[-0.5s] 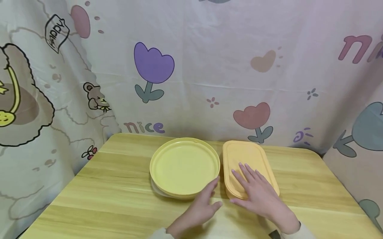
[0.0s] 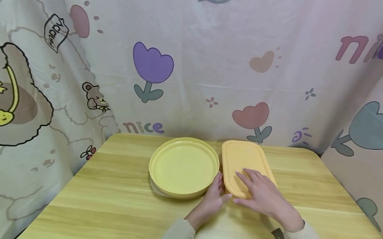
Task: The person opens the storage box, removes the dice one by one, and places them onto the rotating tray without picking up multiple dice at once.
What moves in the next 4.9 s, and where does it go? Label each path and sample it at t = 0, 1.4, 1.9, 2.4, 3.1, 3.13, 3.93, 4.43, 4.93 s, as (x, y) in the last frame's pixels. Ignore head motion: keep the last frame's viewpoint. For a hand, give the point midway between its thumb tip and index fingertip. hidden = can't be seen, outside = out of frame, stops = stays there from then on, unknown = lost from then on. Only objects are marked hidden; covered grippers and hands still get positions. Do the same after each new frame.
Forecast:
orange plastic box lid: (248, 168) (252, 164) (252, 161) (255, 153) (276, 152) (278, 152) (285, 166) (288, 172) (287, 173)
left hand: (223, 184) (230, 182) (229, 183) (229, 184) (229, 184) (229, 184) (229, 184) (229, 184) (227, 181)
right hand: (232, 188) (243, 179) (253, 179) (262, 175) (292, 172) (294, 172) unknown

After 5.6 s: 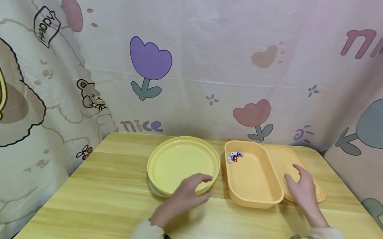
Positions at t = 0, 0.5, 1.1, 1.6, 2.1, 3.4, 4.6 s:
left hand: (209, 189) (177, 193) (175, 199) (172, 200) (174, 200) (176, 202) (178, 201)
right hand: (290, 171) (284, 171) (283, 171) (282, 170) (278, 161) (240, 156) (239, 149)

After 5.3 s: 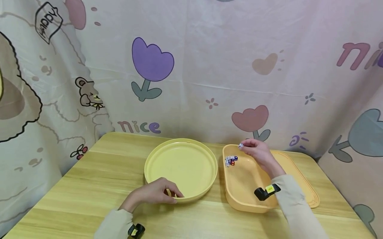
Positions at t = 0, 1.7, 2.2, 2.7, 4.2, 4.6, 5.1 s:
white die: (241, 146) (195, 175) (195, 182) stops
right hand: (237, 148) (189, 178) (190, 174) (190, 174) (232, 146) (235, 152) (235, 159)

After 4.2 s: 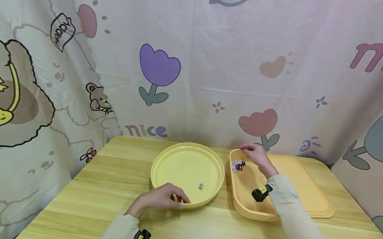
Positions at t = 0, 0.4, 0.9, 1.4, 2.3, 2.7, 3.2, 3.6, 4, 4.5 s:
blue die: (243, 163) (243, 163) (243, 163) (243, 164) (247, 157) (243, 153) (237, 152) (231, 157) (220, 167) (209, 174)
right hand: (239, 150) (242, 157) (242, 164) (241, 167) (243, 160) (240, 155) (234, 155) (227, 161) (216, 169) (205, 177)

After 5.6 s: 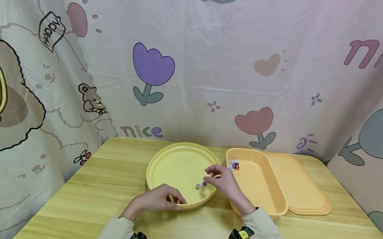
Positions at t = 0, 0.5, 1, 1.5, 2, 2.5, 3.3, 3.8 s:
right hand: (201, 177) (202, 176) (203, 171) (217, 152) (232, 153) (235, 161) (235, 168) (235, 168)

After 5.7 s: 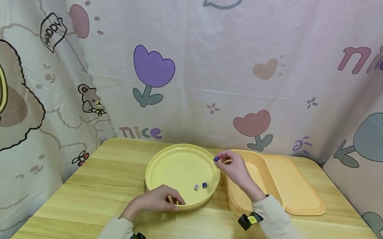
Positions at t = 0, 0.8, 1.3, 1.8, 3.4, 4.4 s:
blue die: (216, 159) (205, 178) (202, 188) stops
right hand: (213, 162) (200, 181) (200, 181) (201, 180) (232, 151) (233, 167)

